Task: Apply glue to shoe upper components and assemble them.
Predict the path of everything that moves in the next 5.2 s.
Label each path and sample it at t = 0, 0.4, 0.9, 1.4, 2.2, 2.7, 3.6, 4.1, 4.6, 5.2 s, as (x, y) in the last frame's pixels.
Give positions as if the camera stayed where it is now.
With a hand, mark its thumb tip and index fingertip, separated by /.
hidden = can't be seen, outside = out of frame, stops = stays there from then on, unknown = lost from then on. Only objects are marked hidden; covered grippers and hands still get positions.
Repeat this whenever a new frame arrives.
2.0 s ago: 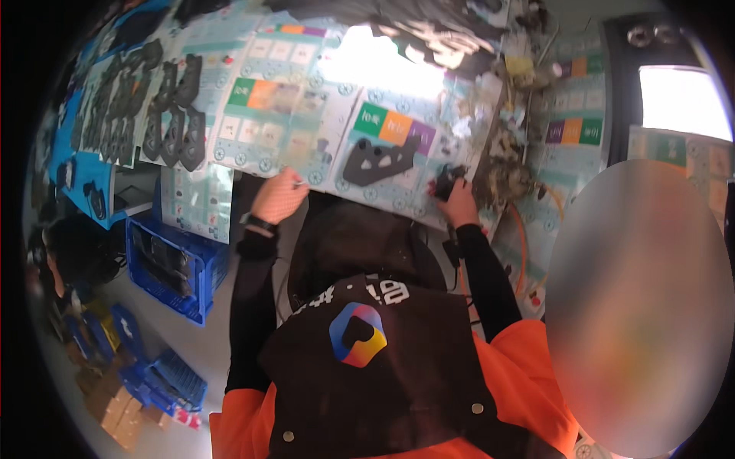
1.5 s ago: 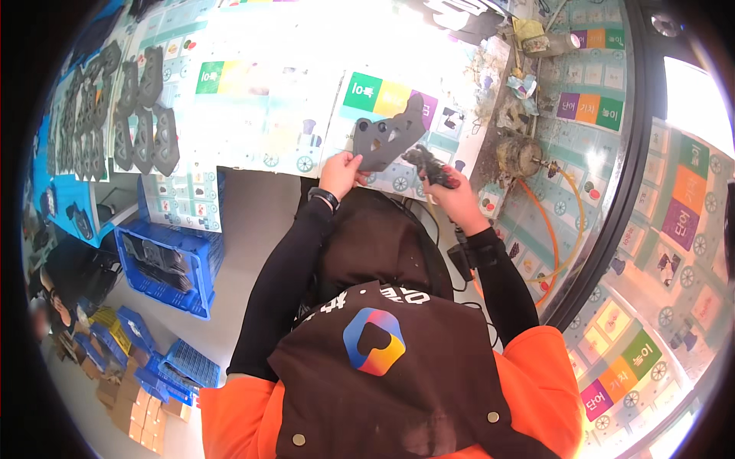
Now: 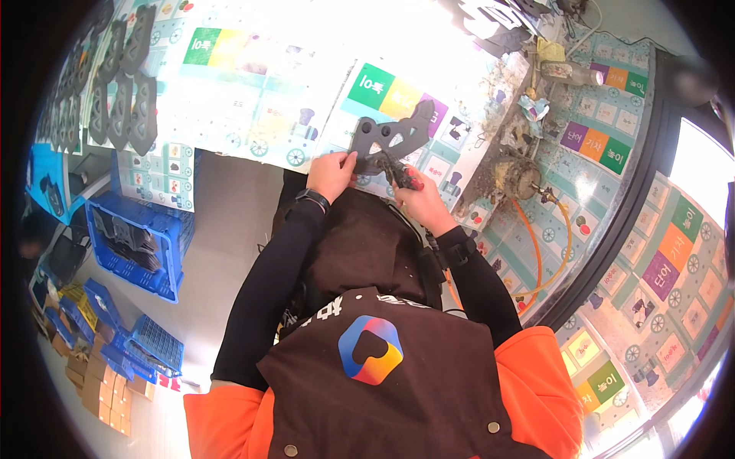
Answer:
glue spray gun: (397, 172) (409, 167) (423, 163) (436, 157) (439, 149) (433, 157) (419, 158) (411, 159) (400, 161) (458, 154)
left hand: (356, 154)/(353, 170) (356, 154)/(353, 169) (355, 154)/(352, 169) (355, 154)/(352, 169) (356, 154)/(352, 170) (355, 154)/(353, 169) (356, 154)/(353, 170) (357, 154)/(354, 169) (357, 154)/(354, 168) (348, 146)/(344, 150)
right hand: (399, 191)/(397, 185) (410, 189)/(408, 183) (420, 184)/(418, 175) (432, 178)/(432, 167) (435, 171)/(434, 160) (430, 181)/(429, 172) (416, 183)/(415, 173) (411, 182)/(410, 171) (403, 183)/(400, 175) (451, 174)/(462, 155)

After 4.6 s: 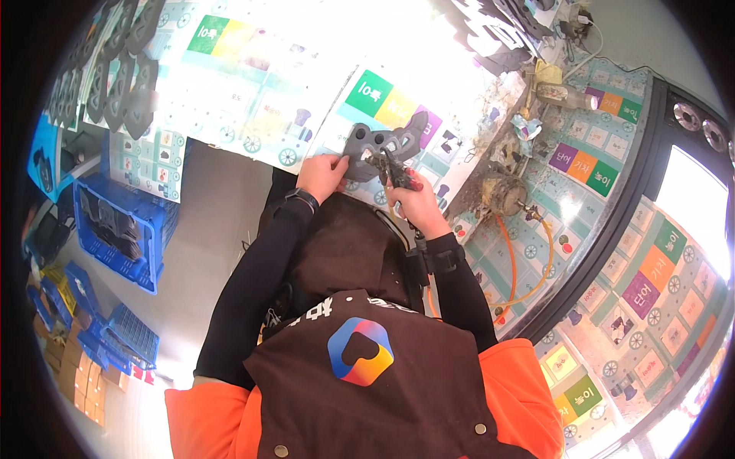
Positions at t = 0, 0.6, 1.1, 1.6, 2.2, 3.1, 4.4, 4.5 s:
glue spray gun: (390, 170) (448, 169) (443, 179) (446, 173) (439, 186) stops
dark gray shoe upper with cutouts: (384, 146) (377, 141) (170, 18) (152, 31) stops
left hand: (348, 159)/(344, 173) (341, 151)/(336, 154) (168, 55)/(169, 55) (172, 70)/(172, 74) (189, 225)/(191, 218) unknown
right hand: (391, 192)/(389, 183) (438, 186)/(451, 168) (443, 206)/(457, 193) (435, 185)/(446, 177) (495, 11)/(496, 13) (548, 19)/(550, 17) (561, 24)/(565, 22) (575, 7)/(577, 5)

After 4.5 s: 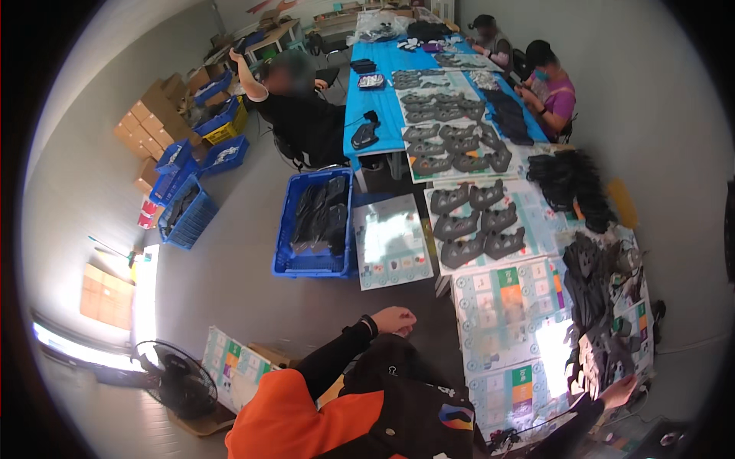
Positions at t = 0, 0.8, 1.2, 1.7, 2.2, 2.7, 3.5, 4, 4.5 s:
dark gray shoe upper with cutouts: hidden hidden hidden hidden hidden hidden (569, 352) (520, 357) (511, 402)
left hand: (413, 323)/(412, 326) (397, 325)/(397, 270) outside/(603, 363) outside (432, 269)/(412, 309) (337, 175)/(322, 166) (495, 335)/(526, 318) (516, 411)/(551, 399) (450, 345)/(453, 344)
right hand: (633, 376)/(636, 375) (612, 390)/(616, 390) (617, 385)/(619, 388) (624, 385)/(625, 390) (624, 381)/(626, 378) (626, 391)/(629, 386) (589, 369)/(589, 355) (556, 367)/(556, 357) (534, 410)/(534, 406)

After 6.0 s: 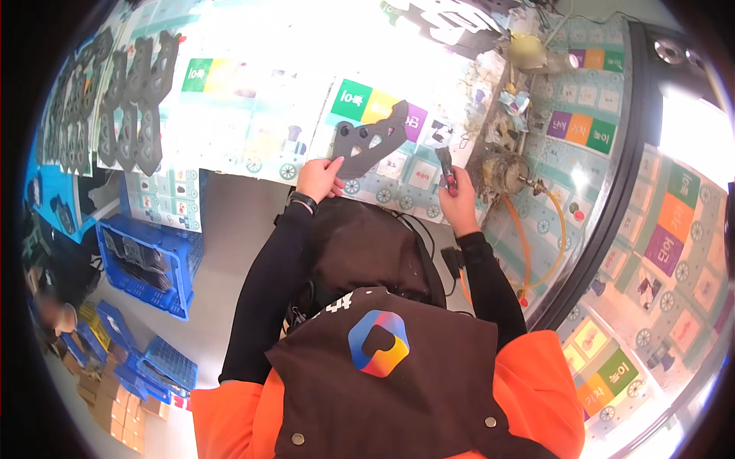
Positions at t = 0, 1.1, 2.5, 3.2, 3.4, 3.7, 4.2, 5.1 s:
glue spray gun: (447, 168) (380, 175) (398, 163) (418, 151) (421, 147) (420, 142) (413, 151) (396, 160)
right hand: (440, 188)/(447, 168) (386, 194)/(381, 185) (399, 183)/(398, 176) (416, 171)/(415, 165) (418, 168)/(417, 159) (417, 163)/(415, 150) (412, 172)/(410, 165) (397, 179)/(393, 168)

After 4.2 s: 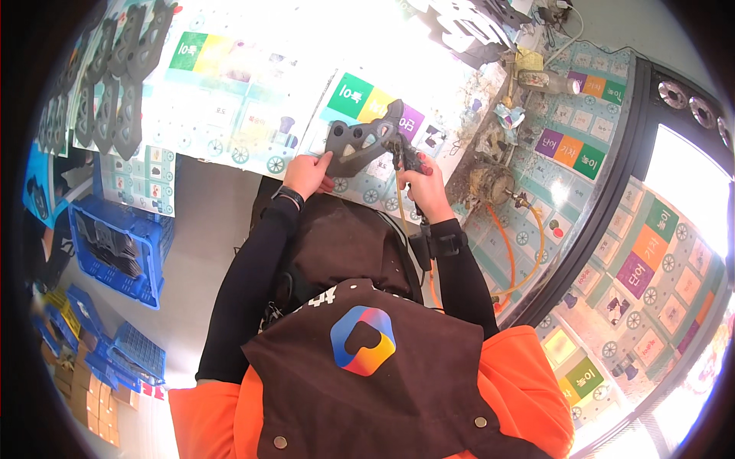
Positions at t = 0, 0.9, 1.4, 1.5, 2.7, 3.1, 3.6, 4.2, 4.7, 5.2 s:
glue spray gun: (407, 155) (390, 162) (398, 154) (399, 154) (372, 168) (426, 161) (420, 168) (426, 176) (418, 180) (418, 180)
dark gray shoe upper with cutouts: (364, 141) (364, 141) (363, 141) (363, 141) (364, 140) (367, 140) (171, 9) hidden hidden hidden
left hand: (331, 153)/(329, 176) (332, 153)/(329, 177) (332, 153)/(329, 177) (332, 153)/(329, 177) (333, 153)/(329, 177) (340, 163)/(335, 173) (164, 43)/(166, 44) outside (199, 135)/(209, 131) (126, 332)/(158, 329)
right hand: (404, 176)/(402, 169) (388, 182)/(386, 170) (395, 176)/(394, 165) (396, 176)/(395, 161) (375, 188)/(372, 180) (418, 185)/(424, 164) (423, 186)/(438, 168) (414, 216)/(421, 203) (441, 15)/(457, 9) unknown

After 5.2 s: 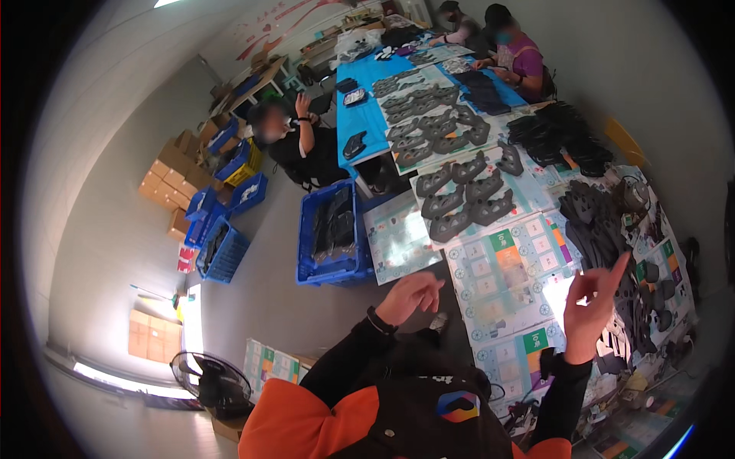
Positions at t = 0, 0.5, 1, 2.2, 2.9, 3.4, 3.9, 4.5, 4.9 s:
dark gray shoe upper with cutouts: hidden hidden hidden hidden (553, 330) (507, 342) (498, 345) (507, 350) (507, 350)
left hand: (430, 275)/(436, 295) (412, 334)/(417, 358) (434, 263)/(444, 284) (478, 310)/(473, 312) (517, 292)/(523, 321) (491, 335)/(501, 328) (477, 340)/(487, 336) (481, 354)/(480, 355) (482, 350)/(485, 351)
right hand: (582, 281)/(612, 251) (570, 283)/(592, 282) (502, 310)/(622, 223) (604, 316)/(617, 298) (584, 356)/(587, 343) (544, 378)/(553, 358) (521, 368)/(520, 362) (524, 364)/(524, 359) (526, 365)/(527, 359)

